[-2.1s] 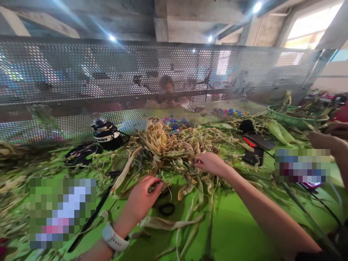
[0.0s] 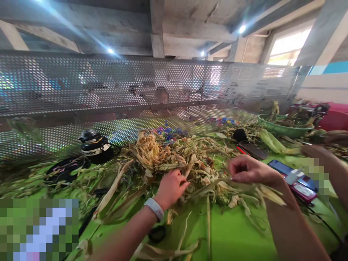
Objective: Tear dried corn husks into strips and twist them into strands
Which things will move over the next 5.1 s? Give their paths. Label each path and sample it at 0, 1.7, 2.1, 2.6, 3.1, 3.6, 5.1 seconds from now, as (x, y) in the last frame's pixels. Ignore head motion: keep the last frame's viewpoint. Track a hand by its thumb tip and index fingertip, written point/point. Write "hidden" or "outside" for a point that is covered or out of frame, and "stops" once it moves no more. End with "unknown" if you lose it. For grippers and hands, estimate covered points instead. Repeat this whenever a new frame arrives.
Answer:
bunch of dried corn husks: hidden hidden hidden hidden hidden (190, 149) (201, 127)
olive-tan corn husk piece: hidden hidden (161, 151) (156, 143) (163, 145) hidden hidden
left hand: (190, 185)/(188, 186) (164, 172)/(167, 163) (154, 159)/(153, 164) (153, 153)/(152, 159) (160, 153)/(161, 144) (176, 155)/(169, 142) (193, 146)/(193, 141)
right hand: (231, 180)/(235, 181) (180, 151)/(177, 149) (192, 137)/(191, 129) (205, 140)/(201, 135) (181, 155)/(180, 155) (195, 148)/(192, 150) (223, 140)/(214, 132)

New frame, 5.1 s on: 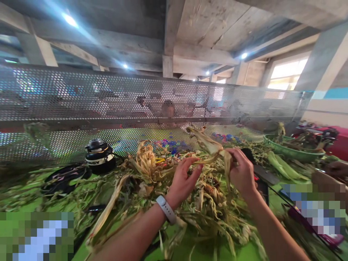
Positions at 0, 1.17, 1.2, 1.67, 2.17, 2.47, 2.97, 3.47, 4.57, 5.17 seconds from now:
pale yellow corn husk leaf: (179, 164) hidden hidden hidden (200, 257) (150, 208) (149, 200) (151, 209) (115, 200) (146, 202)
bunch of dried corn husks: (211, 149) (200, 168) (200, 167) (179, 183) (220, 160) (187, 183) stops
left hand: (201, 167)/(201, 161) (199, 191)/(197, 193) (199, 192)/(197, 196) (191, 233)/(188, 236) outside (158, 194)/(160, 195) (147, 196)/(141, 199) (150, 209)/(145, 209) (119, 182)/(120, 188) (149, 205)/(151, 198)
right hand: (232, 163)/(223, 154) (196, 168)/(196, 175) (195, 169)/(194, 175) (178, 196)/(180, 198) (211, 155)/(210, 157) (189, 171)/(192, 167) (159, 210)/(154, 209) (153, 228)/(148, 222) (152, 241)/(151, 244) (147, 214)/(153, 213)

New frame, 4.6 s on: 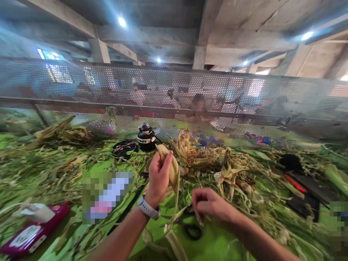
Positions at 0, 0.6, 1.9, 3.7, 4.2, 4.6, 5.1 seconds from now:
pale yellow corn husk leaf: (172, 168) (192, 176) (195, 178) (197, 198) (179, 167) (155, 165) (184, 175)
left hand: (175, 156)/(174, 161) (197, 179)/(195, 175) (195, 185)/(194, 186) (195, 172)/(192, 184) (167, 153)/(166, 162) (148, 145)/(148, 150) (180, 157)/(179, 161)
right hand: (197, 206)/(196, 207) (195, 184)/(197, 186) (196, 182)/(196, 186) (198, 180)/(199, 187) unknown

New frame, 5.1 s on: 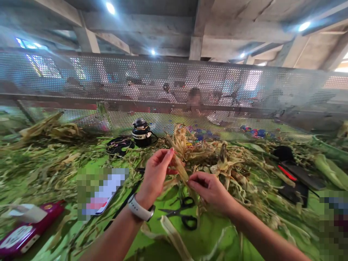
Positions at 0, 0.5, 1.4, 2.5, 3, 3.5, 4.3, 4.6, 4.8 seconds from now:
black scissors: (181, 212) (181, 212) (186, 210) (198, 193) (188, 196) (180, 201) stops
pale yellow corn husk leaf: (180, 169) (181, 166) (159, 149) (183, 174) (171, 156) (177, 163) (184, 167) (182, 168) (180, 166)
left hand: (175, 151)/(174, 155) (189, 166)/(186, 169) (166, 150)/(164, 157) (180, 172)/(188, 172) (178, 162)/(178, 165) (183, 169)/(184, 172) (178, 157)/(178, 161) (175, 152)/(177, 155) (165, 147)/(167, 147)
right hand: (186, 185)/(186, 189) (189, 186)/(188, 184) (202, 214)/(197, 209) (203, 201)/(209, 196) (199, 201)/(196, 195) (195, 196)/(190, 195) (194, 177)/(199, 181) (191, 181)/(196, 185) (192, 178)/(196, 184)

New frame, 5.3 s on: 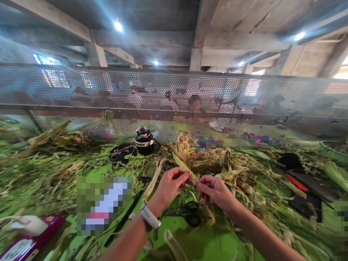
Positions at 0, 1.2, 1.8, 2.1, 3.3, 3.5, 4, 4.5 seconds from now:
black scissors: (185, 214) (195, 190) (192, 187) (194, 185) (191, 216) stops
pale yellow corn husk leaf: (185, 169) (149, 159) (164, 169) (163, 172) (186, 192) (183, 184) (187, 168) (189, 168)
left hand: (193, 174)/(193, 179) (162, 153)/(160, 154) (181, 164)/(178, 165) (181, 164)/(180, 166) (200, 203)/(197, 205) (200, 196)/(197, 198) (195, 181)/(192, 185) (197, 179)/(196, 191)
right hand: (195, 184)/(198, 190) (193, 196)/(197, 192) (190, 193)/(194, 193) (192, 190)/(196, 192) (196, 188)/(198, 195) (197, 193)/(203, 204) (199, 196)/(197, 187) (199, 188)/(198, 190)

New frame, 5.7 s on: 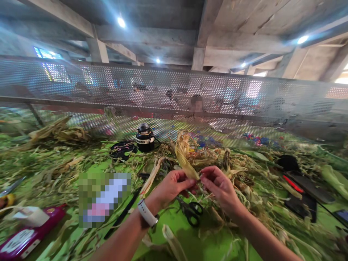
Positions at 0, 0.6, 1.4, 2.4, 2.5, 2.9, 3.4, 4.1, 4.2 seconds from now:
pale yellow corn husk leaf: (187, 165) (191, 172) (194, 166) (190, 166) (194, 166) stops
right hand: (202, 178)/(201, 173) (201, 188)/(201, 185) (203, 183)/(202, 184) (202, 180)/(203, 182) (202, 180)/(203, 181) (202, 182)/(203, 181) (204, 184)/(201, 183) (201, 182)/(200, 183) (202, 181)/(201, 182)

